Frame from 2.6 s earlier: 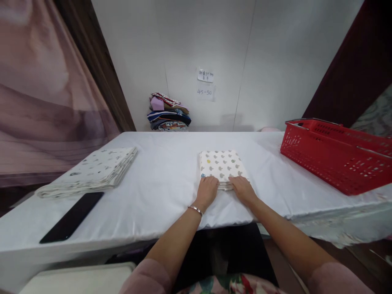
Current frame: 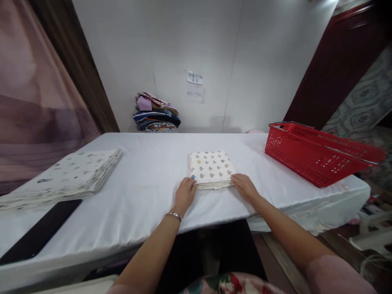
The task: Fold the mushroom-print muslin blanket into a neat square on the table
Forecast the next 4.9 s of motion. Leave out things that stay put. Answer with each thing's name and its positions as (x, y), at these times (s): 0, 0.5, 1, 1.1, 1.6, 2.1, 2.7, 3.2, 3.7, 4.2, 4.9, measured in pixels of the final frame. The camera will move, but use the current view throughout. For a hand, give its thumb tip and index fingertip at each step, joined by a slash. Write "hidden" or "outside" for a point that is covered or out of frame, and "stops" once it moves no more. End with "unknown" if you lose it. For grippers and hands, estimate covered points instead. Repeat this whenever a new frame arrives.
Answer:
left hand: (195, 185)/(197, 183) (210, 182)/(212, 181) (210, 180)/(210, 183) (210, 181)/(210, 184) (210, 181)/(210, 183) (210, 181)/(211, 183) (210, 181)/(211, 183) (210, 181)/(211, 184) (210, 181)/(211, 184) (210, 181)/(211, 183) (211, 185)/(212, 183)

